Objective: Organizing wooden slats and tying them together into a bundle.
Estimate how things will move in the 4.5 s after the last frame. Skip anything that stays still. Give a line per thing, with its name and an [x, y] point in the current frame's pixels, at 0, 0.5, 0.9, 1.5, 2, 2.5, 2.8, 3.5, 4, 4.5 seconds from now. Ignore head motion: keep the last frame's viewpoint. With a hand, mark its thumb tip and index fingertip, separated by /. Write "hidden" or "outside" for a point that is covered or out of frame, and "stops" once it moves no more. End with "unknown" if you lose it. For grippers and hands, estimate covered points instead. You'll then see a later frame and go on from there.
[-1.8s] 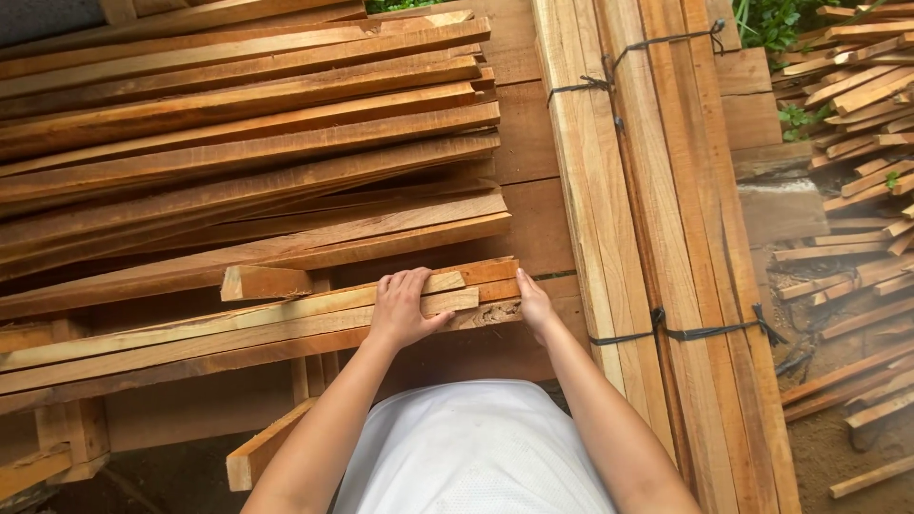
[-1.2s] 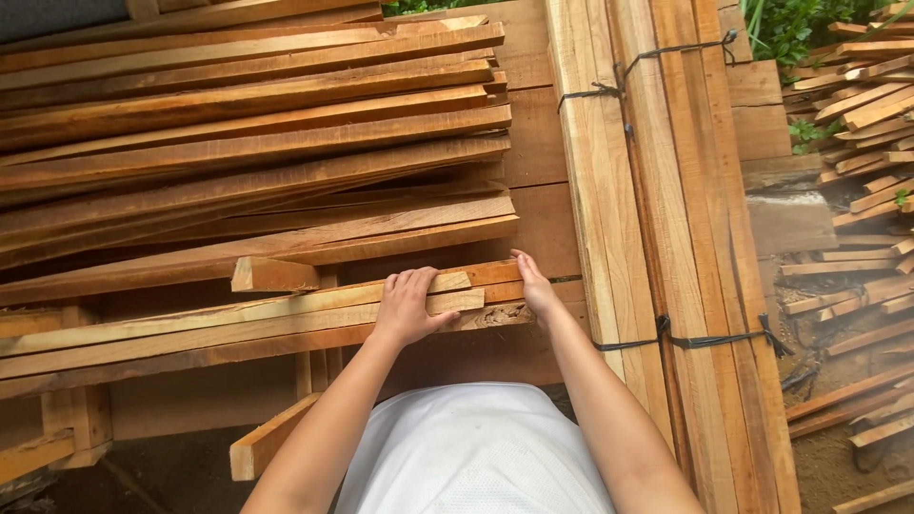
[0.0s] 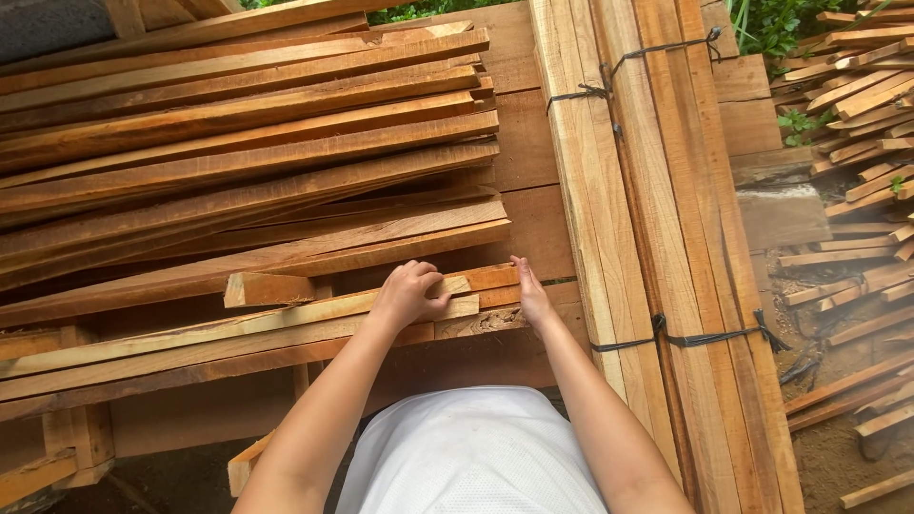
left hand: [446, 293]/[440, 277] [495, 289]/[489, 272] [455, 323]/[451, 303] [493, 315]/[490, 294] [507, 313]/[503, 292] [444, 345]/[434, 319] [419, 349]/[419, 326] [507, 335]/[510, 311] [509, 334]/[509, 312] [458, 295]/[437, 276]
right hand: [525, 259]/[512, 256] [517, 259]/[507, 254] [514, 264]/[499, 255] [521, 260]/[505, 252] [515, 266]/[502, 252] [515, 266]/[501, 255] [517, 266]/[502, 257] [517, 262]/[494, 255] [513, 275]/[504, 257] [505, 266]/[504, 264]

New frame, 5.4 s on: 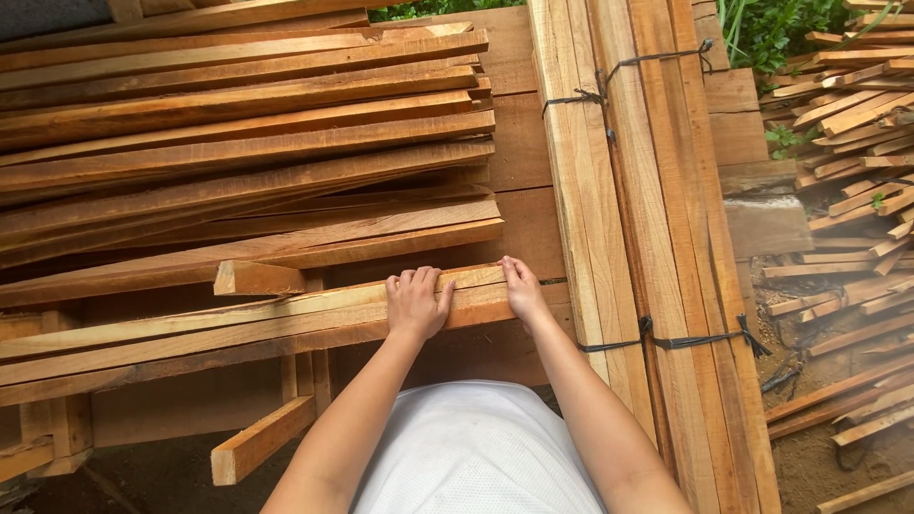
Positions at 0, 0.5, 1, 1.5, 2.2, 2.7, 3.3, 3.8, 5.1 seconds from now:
bundle of long wooden slats: [257, 327] [260, 325] [259, 325] [260, 326] [257, 325] [234, 324] [172, 329] [169, 337] [163, 331]
left hand: [451, 284]/[438, 274] [467, 336]/[455, 267] [467, 338]/[456, 270] [465, 336]/[457, 268] [464, 335]/[456, 267] [389, 316]/[384, 269] [291, 346]/[274, 291] [292, 353]/[277, 294] [176, 364]/[156, 306]
right hand: [506, 261]/[496, 263] [510, 257]/[493, 258] [520, 251]/[498, 243] [517, 244]/[507, 252] [482, 274]/[487, 256] [381, 328]/[385, 287] [348, 344]/[358, 268] [347, 347]/[362, 274] [219, 365]/[203, 293]

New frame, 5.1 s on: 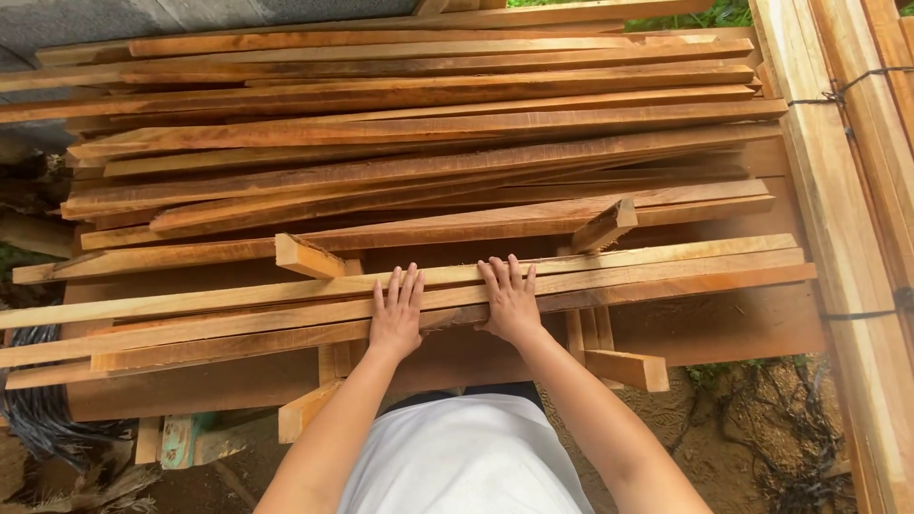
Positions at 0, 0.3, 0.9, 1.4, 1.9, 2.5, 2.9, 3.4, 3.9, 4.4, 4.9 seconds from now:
bundle of long wooden slats: [426, 298] [426, 297] [425, 299] [429, 297] [420, 294] [405, 292] [399, 300] [407, 292] [432, 305] stops
left hand: [417, 334]/[419, 274] [416, 332]/[429, 275] [413, 331]/[416, 270] [358, 299]/[375, 330] [350, 278]/[366, 307] [356, 286]/[367, 299] [364, 289]/[377, 305] [365, 277]/[384, 302] [352, 302]/[377, 313] [353, 292]/[382, 310] [440, 333]/[415, 297]
right hand: [483, 333]/[482, 262] [481, 330]/[483, 264] [486, 329]/[478, 264] [548, 280]/[535, 301] [413, 284]/[425, 262] [400, 291]/[414, 274] [403, 298]/[422, 281] [410, 266]/[415, 260] [564, 278]/[538, 291] [565, 271]/[543, 289] [478, 321]/[499, 284]

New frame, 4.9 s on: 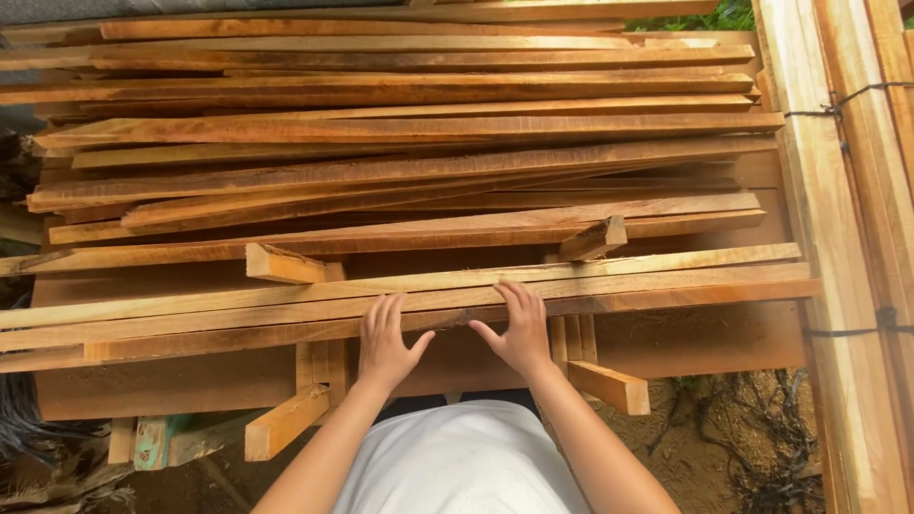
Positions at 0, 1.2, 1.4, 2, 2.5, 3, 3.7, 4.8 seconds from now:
bundle of long wooden slats: [421, 300] [417, 298] [420, 296] [397, 294] [391, 295] [346, 294] [342, 299] [316, 307]
left hand: [432, 334]/[406, 297] [422, 333]/[419, 267] [422, 334]/[418, 266] [345, 336]/[336, 322] [296, 334]/[289, 275] [261, 342]/[263, 341] [219, 310]/[264, 323] [208, 311]/[251, 325]
right hand: [471, 322]/[492, 284] [486, 328]/[479, 262] [486, 329]/[479, 262] [393, 340]/[388, 273] [369, 336]/[359, 269] [257, 350]/[249, 320] [218, 304]/[277, 282] [218, 302]/[263, 288]

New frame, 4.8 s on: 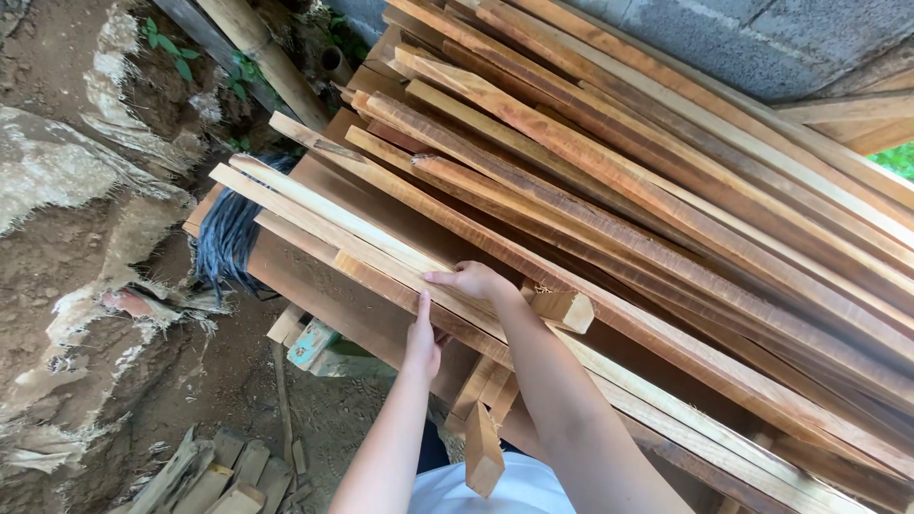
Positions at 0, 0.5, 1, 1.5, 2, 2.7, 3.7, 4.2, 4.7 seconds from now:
bundle of long wooden slats: [507, 338] [541, 347] [565, 360] [563, 357] [564, 347] [550, 346] stops
black tying strip: hidden hidden hidden hidden hidden hidden [271, 237] [253, 233] [425, 258]
left hand: [425, 284]/[427, 306] [429, 310]/[368, 286] [377, 332]/[385, 277] [362, 333]/[376, 280] [359, 321]/[370, 281] [238, 234]/[232, 224] [255, 258]/[260, 242] [271, 259]/[273, 250] [335, 276]/[337, 273]
right hand: [429, 277]/[451, 277] [426, 283]/[453, 275] [416, 314]/[461, 297] [403, 317]/[457, 297] [406, 303]/[447, 287] [233, 250]/[243, 246] [269, 242]/[281, 244] [273, 251]/[262, 253] [430, 272]/[423, 271]

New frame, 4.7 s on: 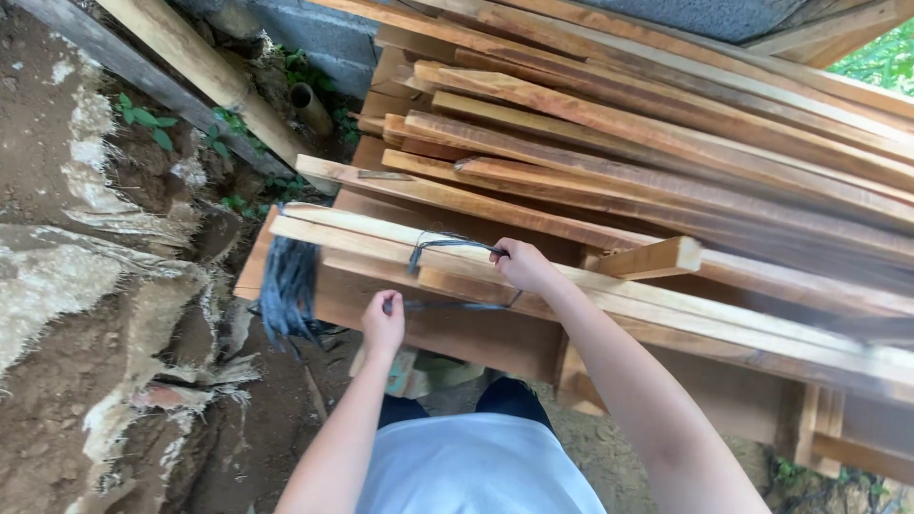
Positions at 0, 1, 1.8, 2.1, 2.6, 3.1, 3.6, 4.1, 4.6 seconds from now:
bundle of long wooden slats: [600, 303] [599, 321] [618, 310] stops
black tying strip: [486, 254] [563, 311] [569, 315] [499, 341] [567, 293] [545, 293] [551, 297] [559, 284] [539, 292]
left hand: [400, 298]/[399, 295] [476, 314]/[499, 303] [495, 317]/[510, 323] [501, 331]/[521, 346] [537, 333]/[539, 355] [546, 312]/[547, 335] [541, 329]/[529, 305] [527, 303]/[533, 306] [523, 295]/[523, 291]
right hand: [501, 263]/[493, 265] [510, 249]/[526, 265] [525, 254]/[524, 260] [569, 288]/[556, 267] [566, 302]/[557, 298] [541, 337]/[541, 330] [542, 308]/[549, 318] [561, 290]/[546, 289] [534, 316]/[531, 312]

